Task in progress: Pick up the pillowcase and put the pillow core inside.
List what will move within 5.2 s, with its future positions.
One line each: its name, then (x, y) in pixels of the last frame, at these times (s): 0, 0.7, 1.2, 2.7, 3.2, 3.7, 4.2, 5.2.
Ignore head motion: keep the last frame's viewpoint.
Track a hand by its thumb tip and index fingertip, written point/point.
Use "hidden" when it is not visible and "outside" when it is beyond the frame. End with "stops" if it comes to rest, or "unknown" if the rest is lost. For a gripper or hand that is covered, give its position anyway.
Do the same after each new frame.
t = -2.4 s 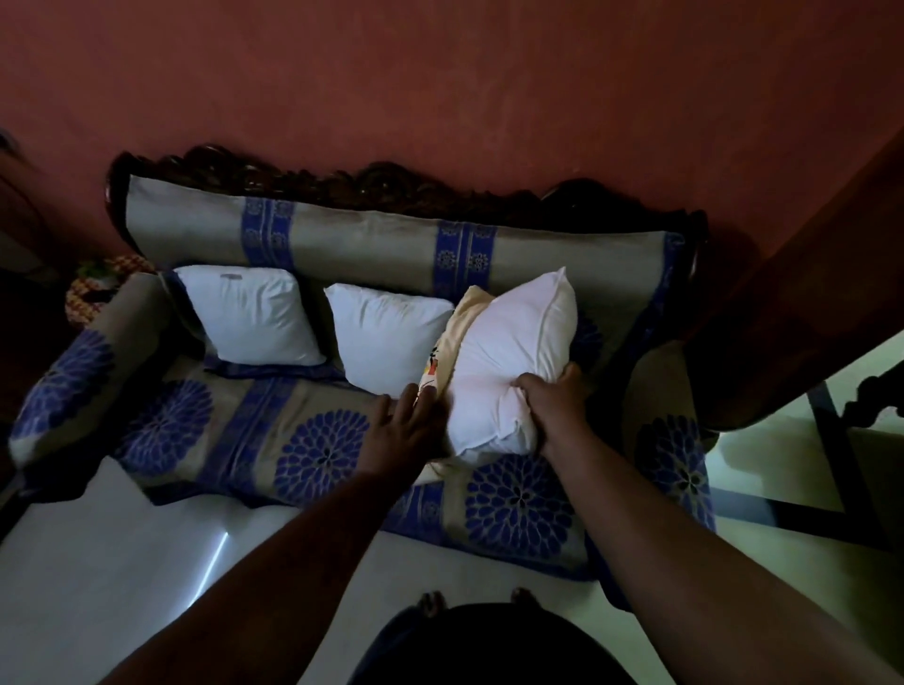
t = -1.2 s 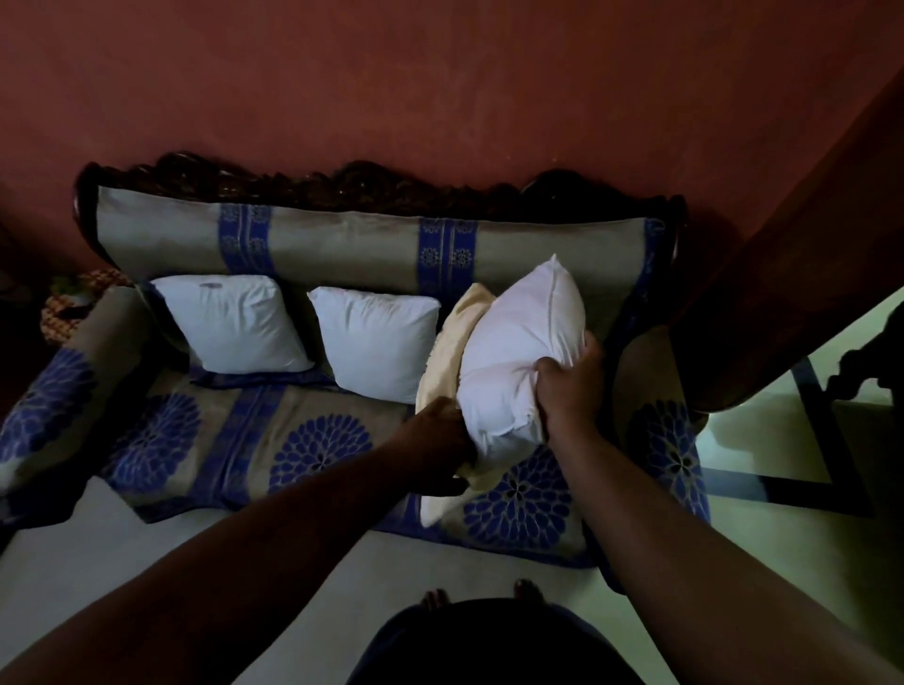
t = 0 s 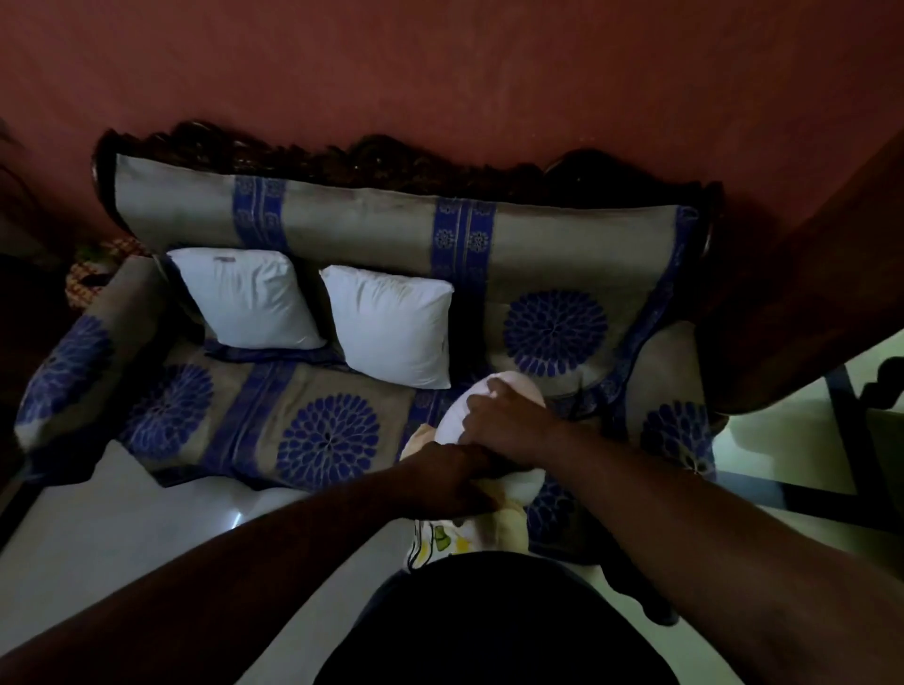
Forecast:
white pillow core: (492, 424) (488, 396) (483, 379) (491, 393) (503, 446) (480, 374) (465, 397) (423, 443)
cream pillowcase with tree print: (463, 523) (439, 490) (407, 469) (431, 463) (417, 455) (407, 377) (464, 507) (408, 523)
left hand: (493, 501)/(500, 473) (483, 441)/(477, 425) (467, 419)/(458, 409) (436, 427)/(433, 423) (462, 377)/(468, 372) (473, 454)/(475, 451) (469, 487)/(475, 471) (497, 543)/(501, 532)
right hand: (518, 469)/(500, 452) (482, 432)/(471, 412) (466, 377)/(468, 314) (468, 389)/(512, 308) (452, 370)/(464, 324) (445, 321)/(487, 258) (491, 441)/(494, 377) (485, 488)/(494, 438)

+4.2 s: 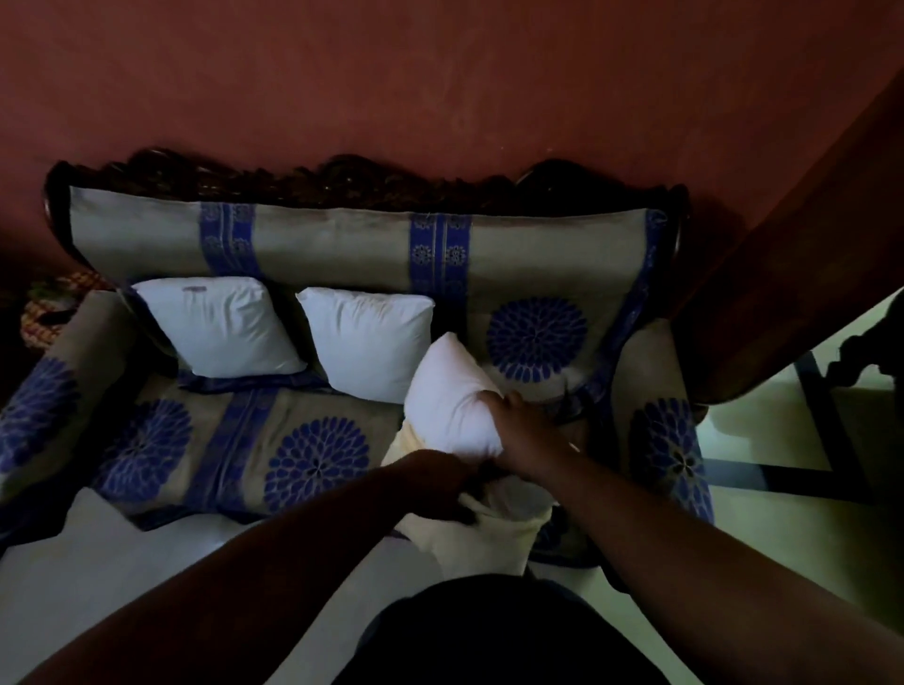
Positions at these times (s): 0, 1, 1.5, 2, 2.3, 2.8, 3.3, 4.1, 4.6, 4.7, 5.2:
white pillow core: (458, 417) (419, 467) (422, 467) (428, 466) (466, 452) (478, 429) (525, 428) (506, 405) (499, 443) (493, 441) (503, 474)
cream pillowcase with tree print: (466, 530) (411, 553) (414, 554) (446, 564) (490, 558) (487, 550) (510, 556) (461, 536) (464, 543) (463, 543) (512, 544)
left hand: (470, 509)/(473, 491) (503, 565)/(505, 552) (499, 558)/(490, 544) (510, 541)/(519, 520) (493, 560)/(508, 511) (482, 487)/(478, 475) (496, 520)/(483, 508) (500, 491)/(477, 454) (437, 481)/(413, 478) (444, 475)/(417, 447) (515, 524)/(505, 511)
right hand: (488, 459)/(485, 394) (485, 508)/(490, 455) (472, 494)/(491, 446) (506, 495)/(500, 474) (513, 512)/(529, 517) (506, 520)/(511, 478) (480, 516)/(494, 489) (473, 459)/(493, 466) (512, 478)/(542, 486) (502, 475)/(529, 487) (510, 468)/(559, 473)

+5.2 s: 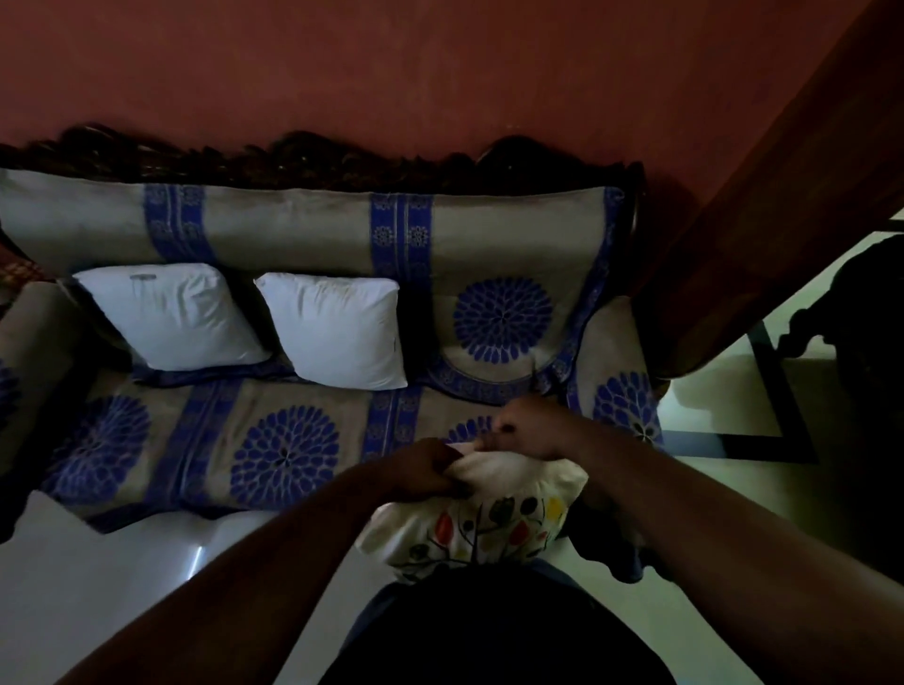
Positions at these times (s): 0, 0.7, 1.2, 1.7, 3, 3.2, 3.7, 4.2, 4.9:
white pillow core: (463, 449) (497, 450) (465, 469) (433, 487) (417, 357) (433, 370) (468, 368) (454, 343) (434, 307)
cream pillowcase with tree print: (473, 516) (528, 511) (502, 508) (486, 489) (442, 413) (450, 425) (479, 310) (445, 301) (465, 345)
left hand: (475, 497)/(467, 485) (511, 519)/(505, 457) (502, 475)/(487, 480) (475, 439)/(481, 438) (336, 313)/(332, 308) (424, 336)/(436, 307) (479, 279)/(483, 282) (462, 321)/(483, 299) (351, 283)/(344, 258)
right hand: (469, 442)/(518, 445) (501, 459)/(527, 459) (494, 442)/(533, 448) (483, 410)/(492, 401) (506, 298)/(504, 279) (479, 299)/(479, 289) (492, 337)/(516, 312) (470, 286)/(468, 277) (498, 240)/(506, 230)

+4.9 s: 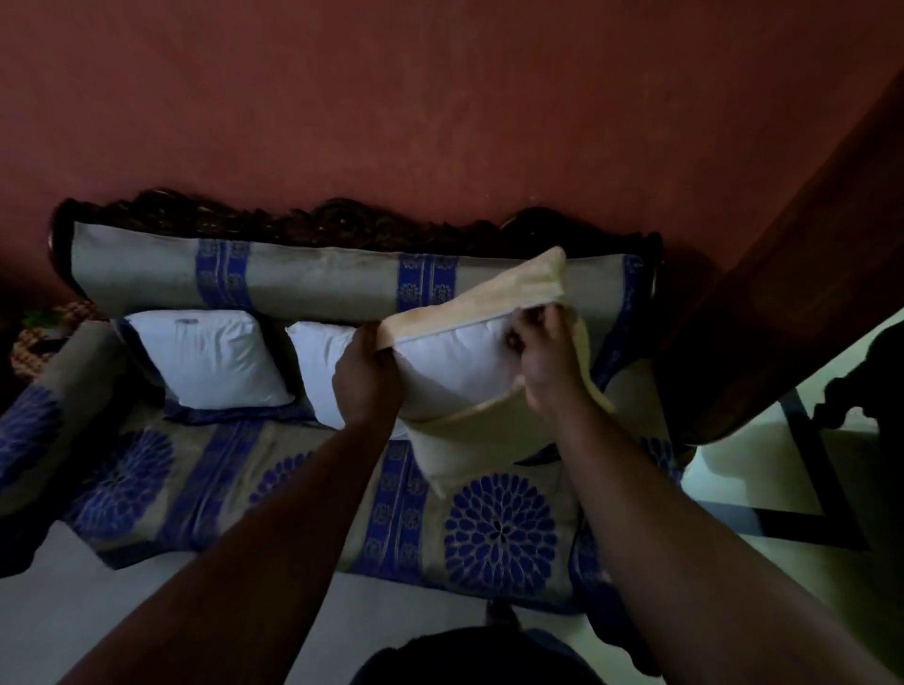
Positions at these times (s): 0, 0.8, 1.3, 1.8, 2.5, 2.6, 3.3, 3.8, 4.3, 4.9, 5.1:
white pillow core: (452, 371) (493, 348) (512, 361) (469, 357) (423, 352) (425, 342) (439, 342) (430, 347) (434, 371) (384, 320) (373, 315)
cream pillowcase with tree print: (480, 410) (432, 334) (425, 326) (409, 315) (408, 432) (416, 425) (439, 447) (437, 454) (423, 468) (409, 425) (408, 420)
left hand: (375, 345)/(371, 321) (457, 315)/(453, 303) (422, 304)/(426, 285) (417, 281)/(366, 203) (313, 328)/(331, 364) (307, 336)/(330, 362) (378, 350)/(341, 347) (387, 353)/(383, 346) (385, 346)/(353, 343) (309, 335)/(302, 344) (291, 335)/(285, 355)
right hand: (515, 311)/(524, 301) (401, 338)/(419, 313) unknown

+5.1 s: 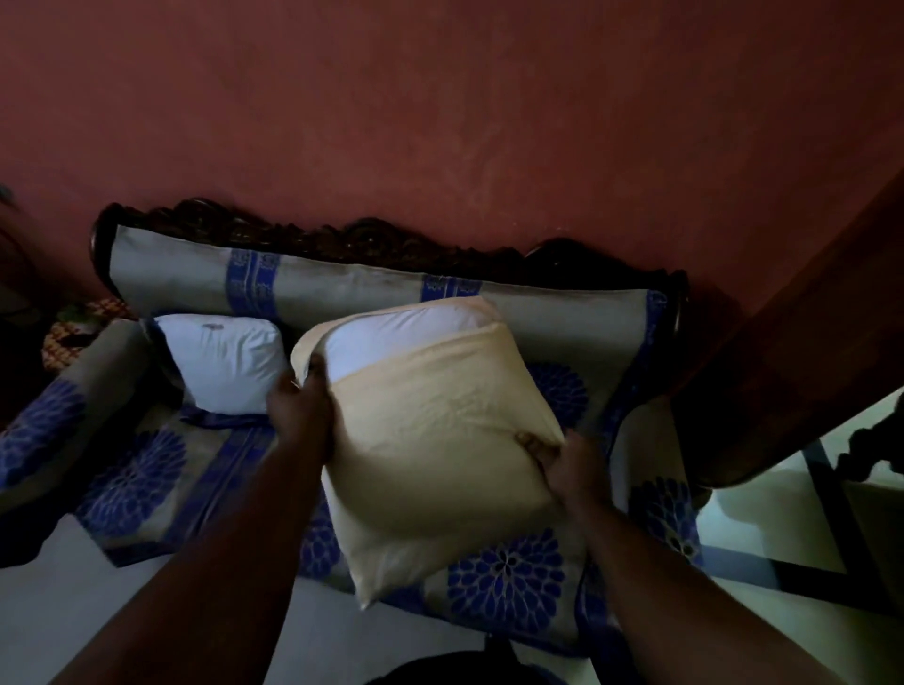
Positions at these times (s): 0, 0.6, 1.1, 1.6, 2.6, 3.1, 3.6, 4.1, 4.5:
white pillow core: (400, 338) (448, 392) (441, 373) hidden hidden hidden hidden hidden hidden
cream pillowcase with tree print: (427, 445) (436, 478) (445, 471) (411, 461) (401, 479) (398, 490) (403, 487) (410, 488) (437, 506)
left hand: (319, 353)/(311, 371) (370, 379)/(360, 375) (349, 381)/(381, 391) (391, 401)/(396, 411) (370, 411)/(371, 412) (371, 405)/(371, 408) (377, 406)/(375, 407) (397, 425)/(392, 416) (419, 438)/(415, 449)
right hand: (518, 428)/(547, 452) (502, 365)/(551, 356) (509, 377)/(547, 362) (406, 407)/(420, 409) (409, 425)/(411, 424) (396, 415)/(412, 405) (399, 418)/(411, 422) (410, 419)/(419, 429) (451, 431)/(453, 435)

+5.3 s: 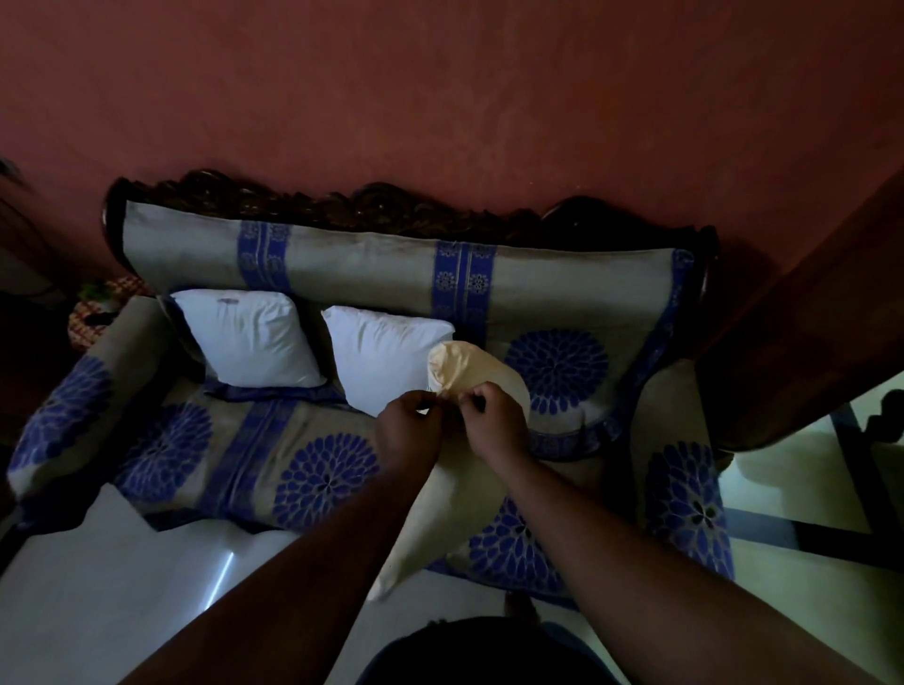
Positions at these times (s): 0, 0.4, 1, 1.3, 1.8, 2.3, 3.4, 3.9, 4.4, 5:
cream pillowcase with tree print: (455, 469) (468, 470) (486, 549) (495, 560) (498, 572) (503, 548) (500, 491) (492, 471) (537, 410) (558, 384)
left hand: (443, 393)/(442, 398) (459, 384)/(464, 382) (505, 475)/(502, 494) (491, 509)/(481, 534) (471, 518)/(460, 530) (468, 481)/(462, 503) (502, 450)/(474, 467) (473, 459)/(480, 440) (538, 372)/(526, 363) (515, 347)/(508, 343)
right hand: (460, 385)/(466, 399) (481, 394)/(479, 394) (509, 459)/(513, 471) (519, 458)/(519, 460) (523, 494)/(542, 515) (545, 475)/(557, 496) (526, 451)/(546, 467) (525, 444)/(544, 459) (594, 412)/(603, 383) (615, 375)/(620, 366)

